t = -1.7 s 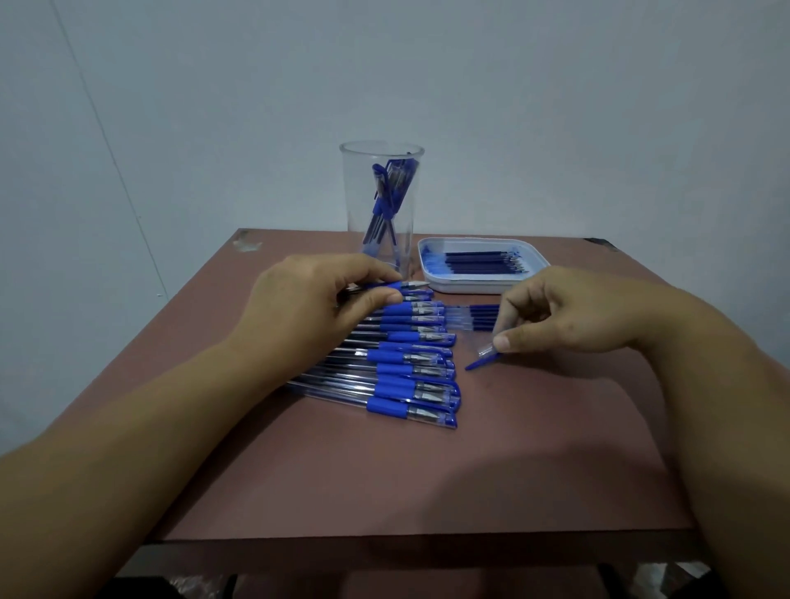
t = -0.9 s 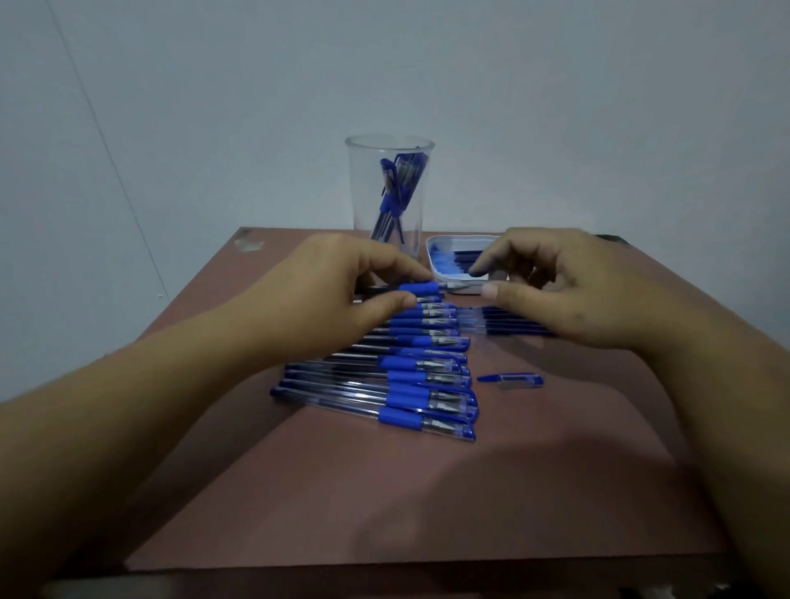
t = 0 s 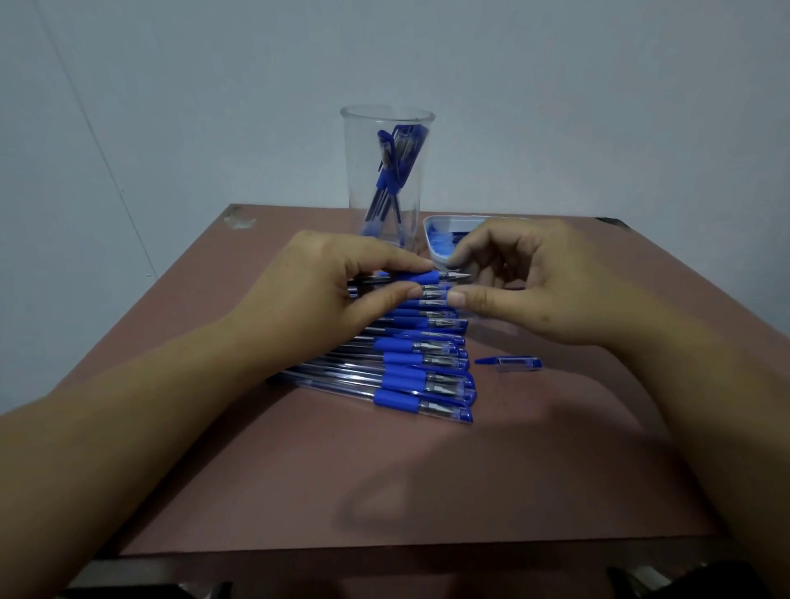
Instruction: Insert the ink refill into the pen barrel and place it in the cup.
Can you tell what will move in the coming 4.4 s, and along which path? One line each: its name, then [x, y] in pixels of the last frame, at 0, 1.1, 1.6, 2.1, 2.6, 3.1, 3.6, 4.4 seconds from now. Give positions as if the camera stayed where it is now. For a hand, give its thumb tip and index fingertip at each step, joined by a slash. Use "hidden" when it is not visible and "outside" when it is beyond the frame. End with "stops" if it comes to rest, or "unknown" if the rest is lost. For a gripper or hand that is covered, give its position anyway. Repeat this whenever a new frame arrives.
clear pen barrel with blue grip: [383, 279] [386, 280] [384, 279] [380, 287] [388, 278] [388, 284] [394, 289] [366, 270]
metal pen tip cone: [456, 275] [455, 266] [477, 266] [493, 330] stops
blue ink refill: hidden hidden hidden hidden [468, 278] [485, 286] [488, 290] [525, 290]
left hand: [423, 287]/[437, 251] [416, 282]/[424, 256] [414, 281]/[423, 255] [406, 288]/[413, 268] [418, 277]/[420, 251] [420, 289]/[424, 267] [428, 293]/[435, 273] [400, 275]/[402, 255]
right hand: [448, 291]/[445, 273] [453, 256]/[446, 277] [464, 283]/[464, 263] [498, 324]/[473, 332] [462, 274]/[458, 267] [504, 281]/[497, 261] [477, 295]/[473, 276] [539, 291]/[533, 282]

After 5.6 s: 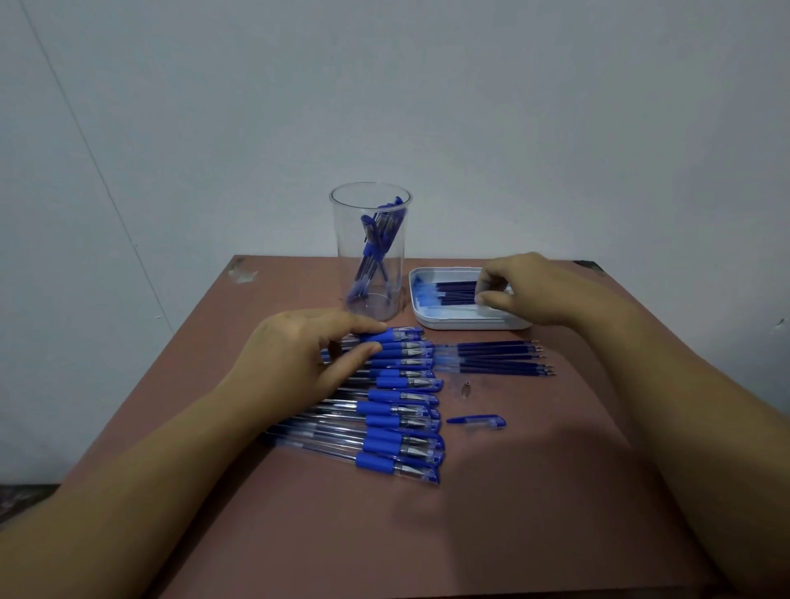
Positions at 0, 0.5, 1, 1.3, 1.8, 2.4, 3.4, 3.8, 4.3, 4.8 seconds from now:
clear pen barrel with blue grip: [351, 340] [350, 340] [345, 339] [349, 347] [348, 341] [365, 358] [371, 360] [367, 358] [375, 360] [379, 358]
metal pen tip cone: [465, 390] [465, 390] [465, 390] [465, 390] [465, 390] [465, 390] [465, 390] [463, 384] [443, 359] [443, 357]
blue ink refill: [469, 301] [481, 332] [473, 338] [467, 349] [476, 338] [455, 354] [435, 355] hidden hidden hidden
left hand: [375, 346]/[383, 322] [377, 346]/[386, 320] [373, 342]/[380, 314] [376, 351]/[385, 326] [375, 344]/[383, 318] [390, 362]/[398, 339] [399, 364]/[406, 341] [395, 362]/[402, 337] [402, 364]/[411, 340] [406, 365]/[412, 339]
right hand: [477, 297]/[481, 298] [491, 337]/[482, 329] [480, 340]/[473, 332] [474, 348]/[464, 341] [482, 340]/[474, 332] [464, 357]/[453, 348] [448, 363]/[427, 343] [459, 386]/[453, 382] [440, 370]/[435, 353] [434, 368]/[428, 332]

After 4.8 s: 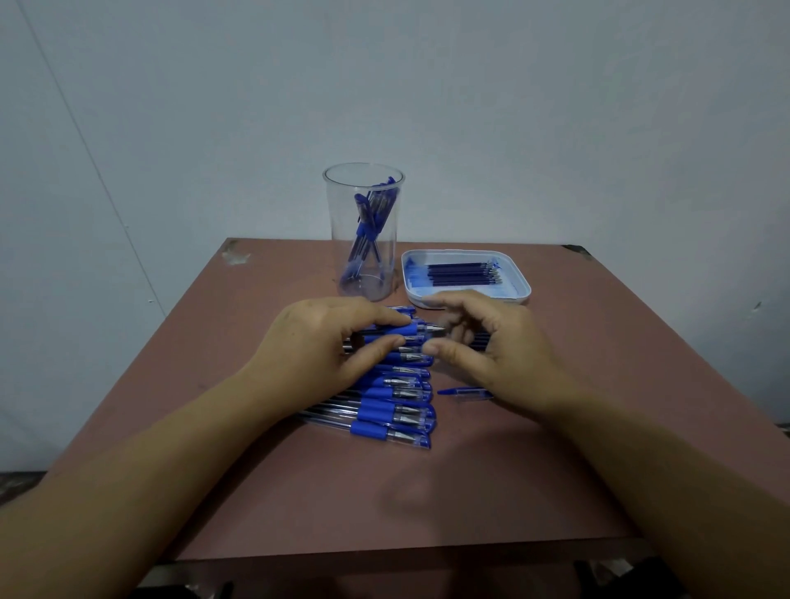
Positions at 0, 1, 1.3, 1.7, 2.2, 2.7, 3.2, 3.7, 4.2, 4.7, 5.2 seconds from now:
clear pen barrel with blue grip: [373, 331] [373, 334] [373, 334] [374, 337] [365, 330] [374, 342] [376, 338] [427, 159] [374, 200] [371, 223] hidden
clear pen cap with blue clip: [467, 393] [467, 393] [467, 393] [467, 393] [470, 363] [441, 337] [434, 334] [493, 138] [394, 160] [386, 185] hidden
left hand: [399, 337]/[404, 314] [399, 341]/[407, 317] [399, 341]/[407, 317] [402, 341]/[408, 318] [390, 335]/[396, 315] [400, 346]/[406, 325] [395, 339]/[397, 321] [344, 252]/[313, 162] [355, 256]/[340, 171] [356, 261]/[334, 177] [384, 386]/[374, 320]
right hand: [426, 340]/[420, 305] [425, 344]/[419, 309] [421, 343]/[415, 319] [427, 341]/[424, 324] [464, 371]/[465, 363] [438, 342]/[434, 327] [423, 336]/[419, 328] [479, 145]/[516, 121] [390, 165]/[394, 156] [403, 216]/[398, 200] [405, 343]/[400, 334]

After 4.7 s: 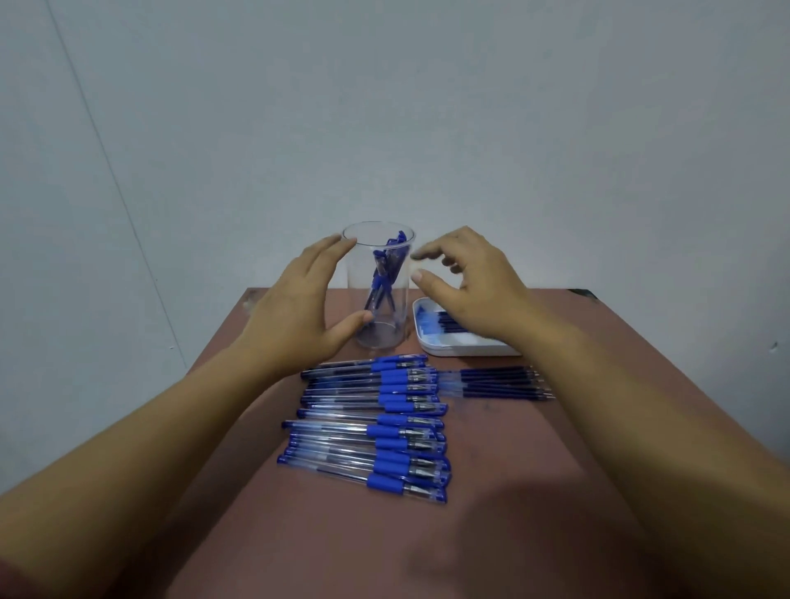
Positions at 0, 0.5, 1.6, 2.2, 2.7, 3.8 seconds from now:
clear pen barrel with blue grip: [367, 373] [367, 373] [385, 369] [391, 386] [394, 383] [380, 385]
clear pen cap with blue clip: hidden [425, 373] [451, 362] [457, 380] [452, 376] [473, 440]
left hand: [372, 314]/[351, 237] [400, 438]/[388, 370] [410, 389]/[417, 348] [430, 392]/[435, 367] [414, 384]/[433, 364] [412, 396]/[421, 369]
right hand: [415, 272]/[410, 256] [419, 392]/[414, 383] [453, 365]/[454, 366] [449, 378]/[440, 371] [446, 376]/[441, 368] [443, 380]/[441, 381]

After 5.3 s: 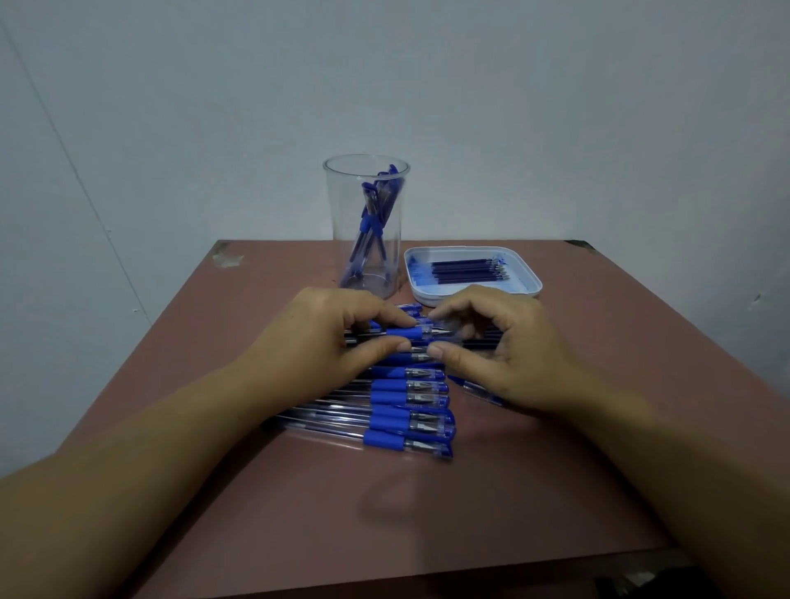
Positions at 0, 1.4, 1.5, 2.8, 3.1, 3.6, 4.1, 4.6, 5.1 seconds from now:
clear pen barrel with blue grip: [374, 333] [371, 334] [370, 332] [370, 334] [369, 334] [364, 330] [356, 324] [353, 318] [351, 317]
metal pen tip cone: [439, 332] [438, 333] [448, 327] [461, 363] stops
blue ink refill: hidden hidden hidden [447, 326] [446, 328] [486, 321] stops
left hand: [409, 344]/[420, 317] [411, 340]/[422, 315] [408, 341]/[415, 315] [409, 343]/[415, 317] [410, 346]/[418, 320] [398, 339]/[407, 314] [387, 329]/[394, 308] [381, 327]/[390, 303] [380, 323]/[388, 303]
right hand: [432, 340]/[431, 316] [436, 336]/[434, 326] [443, 333]/[440, 322] [464, 328]/[467, 320] [451, 335]/[447, 324] [478, 325]/[475, 318] [505, 328]/[502, 325] [506, 304]/[506, 298] [466, 287]/[456, 274]

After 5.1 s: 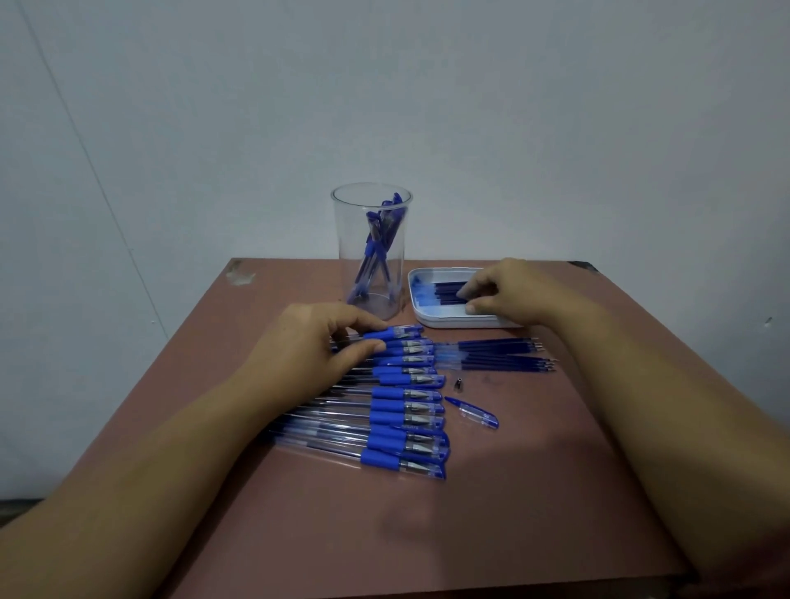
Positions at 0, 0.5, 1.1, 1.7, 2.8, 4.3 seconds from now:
clear pen barrel with blue grip: [353, 338] [355, 336] [356, 340] [358, 341] [359, 342] [367, 359]
blue ink refill: [459, 300] [467, 299] [494, 336] [477, 345] [475, 343] [443, 357]
left hand: [381, 345]/[389, 325] [381, 342]/[390, 323] [386, 346]/[396, 327] [387, 347]/[397, 327] [389, 349]/[398, 330] [404, 367]/[413, 346]
right hand: [467, 308]/[458, 295] [472, 297]/[475, 299] [485, 342]/[484, 336] [471, 349]/[466, 340] [475, 345]/[469, 339] [451, 367]/[439, 348]

